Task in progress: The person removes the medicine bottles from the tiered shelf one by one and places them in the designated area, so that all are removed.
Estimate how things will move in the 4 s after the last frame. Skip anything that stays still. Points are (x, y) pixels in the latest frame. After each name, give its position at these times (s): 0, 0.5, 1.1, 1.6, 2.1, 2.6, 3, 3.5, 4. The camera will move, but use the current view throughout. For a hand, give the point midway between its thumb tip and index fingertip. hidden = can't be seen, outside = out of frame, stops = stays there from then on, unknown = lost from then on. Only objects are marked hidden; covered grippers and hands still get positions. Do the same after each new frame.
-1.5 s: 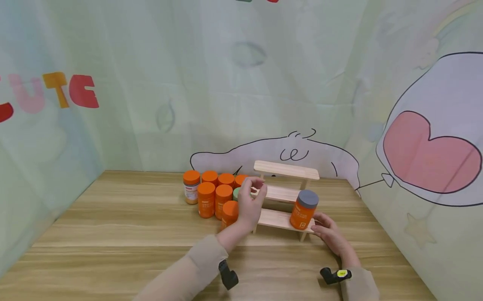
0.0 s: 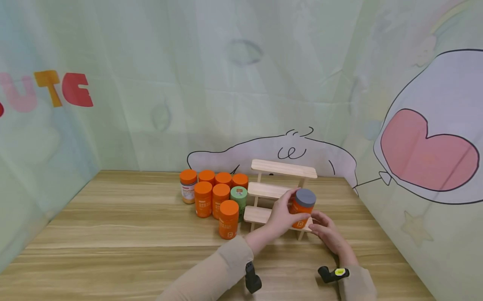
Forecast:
orange bottle with gray cap: (302, 209) (300, 209) (293, 209) (278, 202) (254, 198) (223, 194) (210, 198) (208, 206) (208, 210)
left hand: (295, 199) (293, 199) (285, 199) (270, 191) (248, 185) (215, 182) (202, 186) (201, 194) (199, 199)

